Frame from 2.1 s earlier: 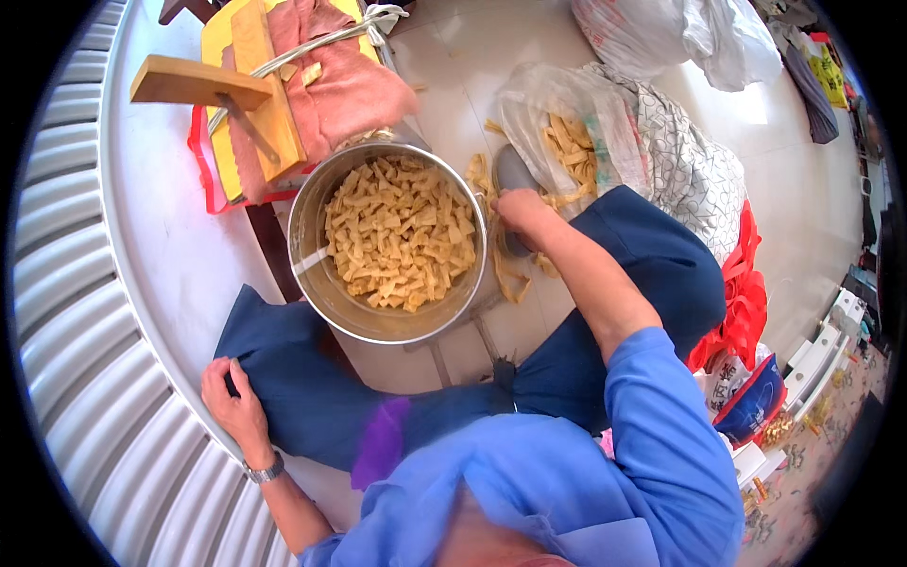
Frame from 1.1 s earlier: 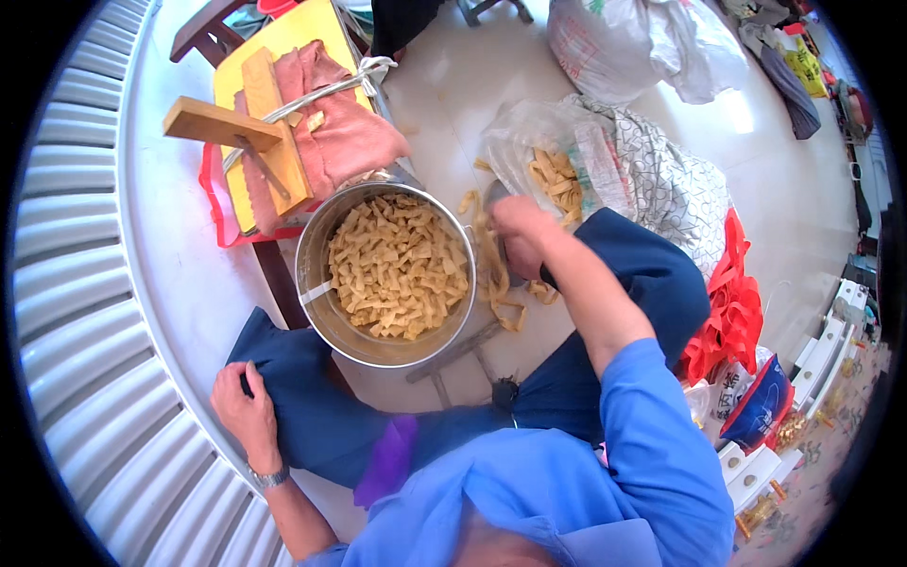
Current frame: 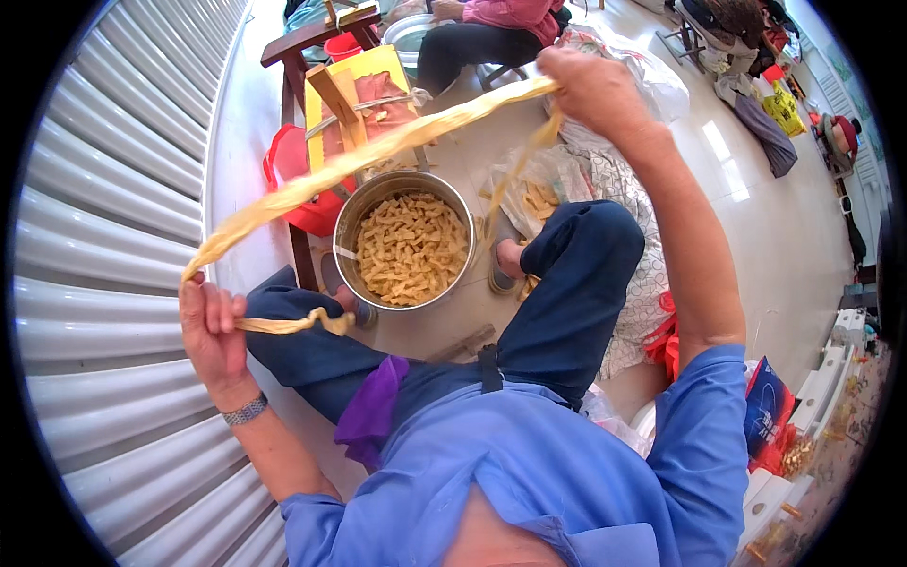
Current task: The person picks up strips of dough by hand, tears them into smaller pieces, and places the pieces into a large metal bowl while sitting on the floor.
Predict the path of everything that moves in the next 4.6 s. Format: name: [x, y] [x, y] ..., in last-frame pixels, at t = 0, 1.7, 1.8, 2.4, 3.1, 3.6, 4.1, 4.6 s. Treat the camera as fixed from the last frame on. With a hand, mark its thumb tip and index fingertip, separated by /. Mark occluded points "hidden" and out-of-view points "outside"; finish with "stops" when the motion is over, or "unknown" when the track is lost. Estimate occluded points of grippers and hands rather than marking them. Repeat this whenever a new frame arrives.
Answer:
long yellow dough strip: [383, 146] [363, 244] [358, 240] [367, 175] [380, 192] [378, 193] [382, 204] [364, 180]
left hand: [187, 281]/[196, 268] [373, 205]/[391, 206] [371, 200]/[389, 199] [371, 173]/[391, 170] [386, 205]/[401, 202] [363, 201]/[366, 189] [366, 206]/[372, 186] [355, 185]/[356, 179]
right hand: [555, 77]/[549, 65] [399, 202]/[361, 182] [396, 200]/[357, 181] [373, 233]/[346, 233] [367, 177]/[372, 175] [376, 178]/[386, 197] [377, 198]/[379, 211] [370, 164]/[369, 176]

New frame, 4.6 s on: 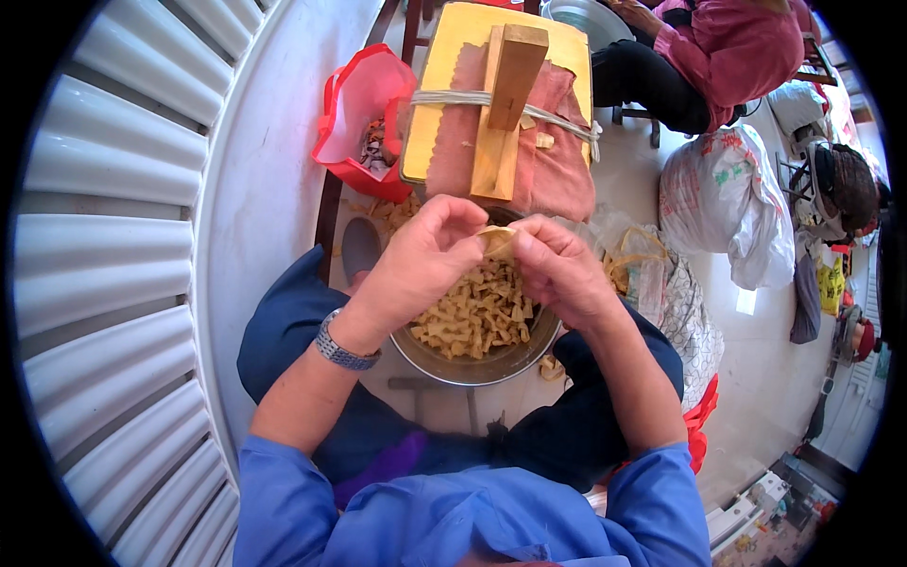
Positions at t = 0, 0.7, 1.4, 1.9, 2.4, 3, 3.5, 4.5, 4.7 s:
long yellow dough strip: [496, 242] [488, 240] [482, 270] [465, 362] [508, 161] [495, 205] [516, 230] [494, 265] [493, 274]
left hand: [479, 239]/[482, 224] [467, 227]/[469, 233] [481, 290]/[481, 271] [454, 371]/[439, 364] [474, 169]/[479, 150] [470, 192]/[462, 195] [495, 227]/[521, 248] [475, 258]/[487, 241] [474, 264]/[494, 244]
right hand: [521, 233]/[508, 242] [506, 240]/[499, 246] [474, 281]/[477, 278] [484, 380]/[510, 375] [544, 186]/[540, 157] [526, 216]/[523, 203] [462, 339]/[442, 317] [508, 238]/[502, 259] [503, 252]/[490, 275]

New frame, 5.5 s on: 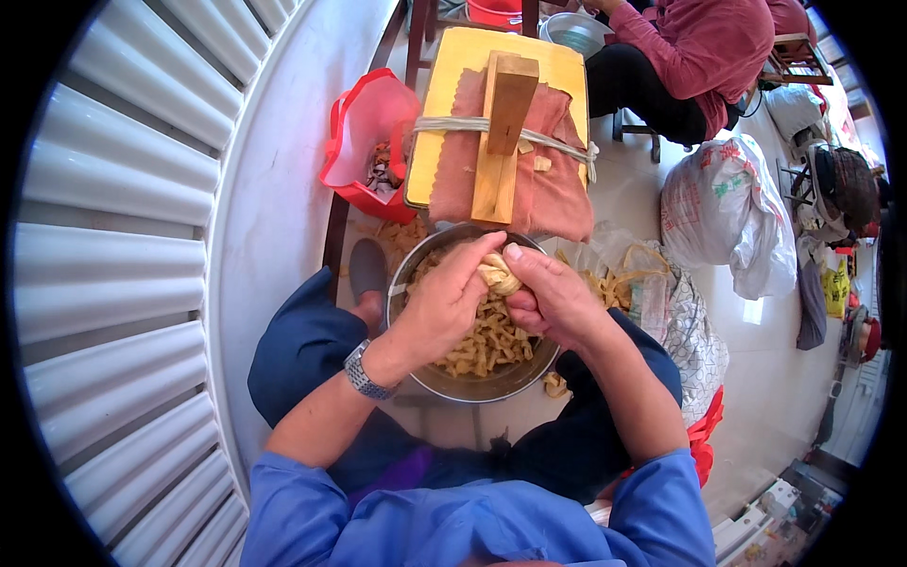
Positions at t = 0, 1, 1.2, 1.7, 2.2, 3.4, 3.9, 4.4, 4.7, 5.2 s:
long yellow dough strip: [497, 275] [494, 306] [481, 274] [484, 288] [485, 334] [498, 173] [534, 184] [501, 220] [484, 223] [470, 259]
short knotted dough piece: hidden hidden hidden hidden hidden hidden [447, 188] [479, 188] [455, 197] [438, 220]
left hand: [485, 277]/[497, 235] [496, 289]/[473, 297] [429, 242]/[416, 274] [470, 308]/[481, 270] [480, 345]/[474, 338] [463, 185]/[471, 165] [454, 172]/[456, 164] [478, 195]/[498, 189] [487, 212]/[493, 216] [473, 221]/[468, 228]
right hand: [510, 248]/[492, 268] [496, 271]/[492, 301] [514, 262]/[503, 293] [496, 294]/[506, 288] [483, 343]/[494, 338] [546, 195]/[535, 175] [531, 199]/[532, 221] [481, 242]/[476, 217] [481, 242]/[472, 230] [465, 283]/[486, 280]

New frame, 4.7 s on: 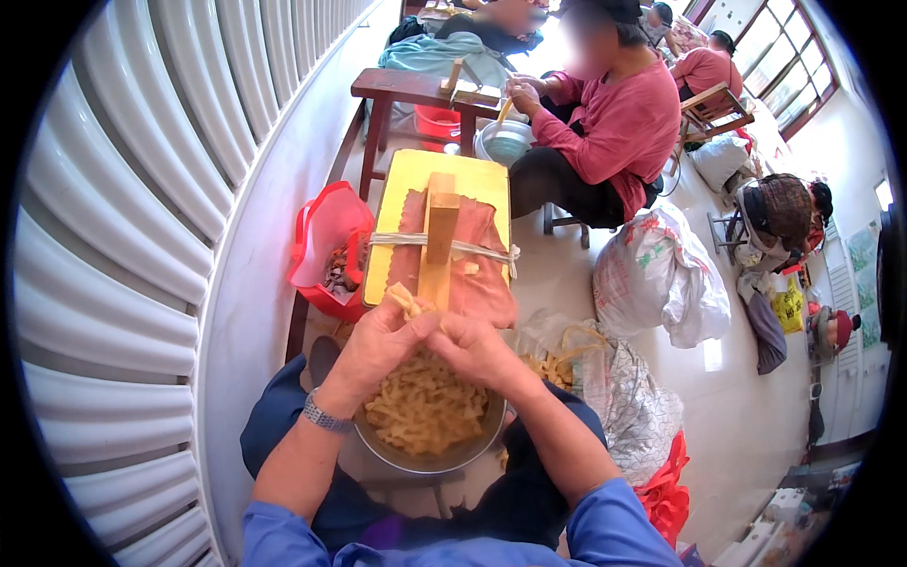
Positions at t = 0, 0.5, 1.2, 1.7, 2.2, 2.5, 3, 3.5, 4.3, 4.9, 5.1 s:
long yellow dough strip: [425, 318] [416, 346] [460, 290] [470, 278] [457, 279] [468, 286] [462, 299] [429, 342] [395, 375] [416, 383] [437, 349]
short knotted dough piece: [402, 298] [390, 316] [421, 298] [434, 284] [417, 285] [417, 337] hidden hidden hidden hidden hidden
left hand: [427, 309]/[432, 311] [417, 316]/[413, 322] [409, 295]/[410, 295] [420, 278]/[418, 281] [419, 281]/[414, 284] [423, 307]/[414, 313] [343, 270]/[344, 267] [356, 299]/[358, 305] [426, 359]/[437, 332] [448, 327]/[464, 330] [460, 354]/[465, 358]
right hand: [423, 332]/[417, 324] [413, 365]/[430, 362] [452, 298]/[457, 290] [457, 286]/[458, 281] [453, 288]/[456, 277] [458, 299]/[459, 291] [455, 318]/[447, 319] [443, 346]/[435, 330] [420, 377]/[402, 345] [427, 404]/[415, 391] [434, 380]/[433, 368]

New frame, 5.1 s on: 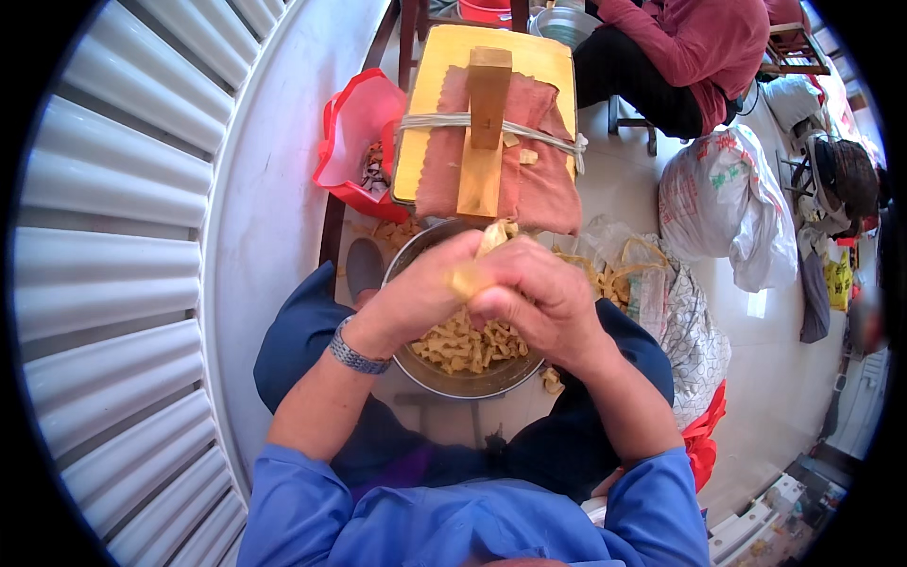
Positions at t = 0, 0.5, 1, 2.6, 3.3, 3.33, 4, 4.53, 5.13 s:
long yellow dough strip: [482, 259] [478, 266] [470, 289] [465, 267] [451, 345] [451, 340] [487, 184] [439, 288] [447, 262]
left hand: [510, 267]/[516, 271] [462, 280]/[466, 274] [457, 279]/[476, 252] [457, 274]/[462, 237] [436, 347]/[420, 351] [434, 342]/[418, 348] [462, 177]/[461, 177] [447, 209]/[481, 241] [491, 290]/[499, 279]
right hand: [474, 301]/[474, 285] [486, 253]/[500, 262] [480, 268]/[471, 285] [489, 271]/[492, 270] [482, 357]/[489, 348] [483, 355]/[490, 346] [517, 186]/[527, 191] [470, 275]/[462, 260] [468, 276]/[470, 267]

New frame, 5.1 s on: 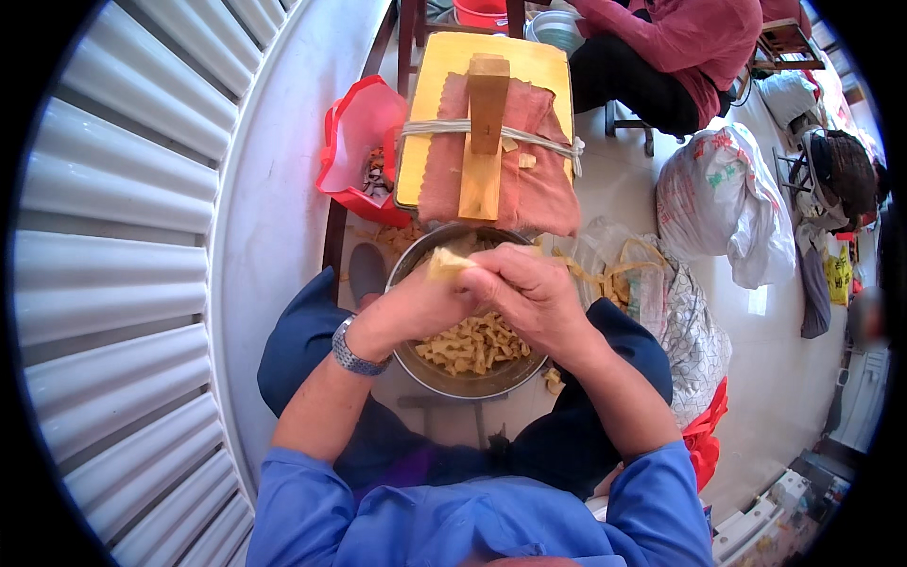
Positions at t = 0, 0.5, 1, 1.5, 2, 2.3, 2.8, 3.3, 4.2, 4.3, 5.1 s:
long yellow dough strip: [451, 265] [475, 286] [468, 266] [472, 253] [474, 247] [468, 247] [465, 288] [462, 325] [493, 185] [528, 189] [468, 232]
left hand: [493, 292]/[501, 281] [463, 269]/[469, 253] [457, 265]/[474, 233] [469, 242]/[465, 222] [439, 228]/[437, 230] [443, 247]/[434, 213] [462, 309]/[465, 284] [445, 339]/[437, 333] [461, 186]/[457, 178] [453, 194]/[445, 188] [439, 189]/[475, 203]
right hand: [472, 278]/[473, 270] [478, 267]/[474, 284] [479, 259]/[478, 257] [492, 234]/[476, 250] [508, 223]/[498, 250] [497, 254]/[499, 255] [464, 303]/[467, 285] [478, 332]/[492, 323] [522, 188]/[530, 195] [528, 196]/[535, 200] [451, 251]/[452, 230]

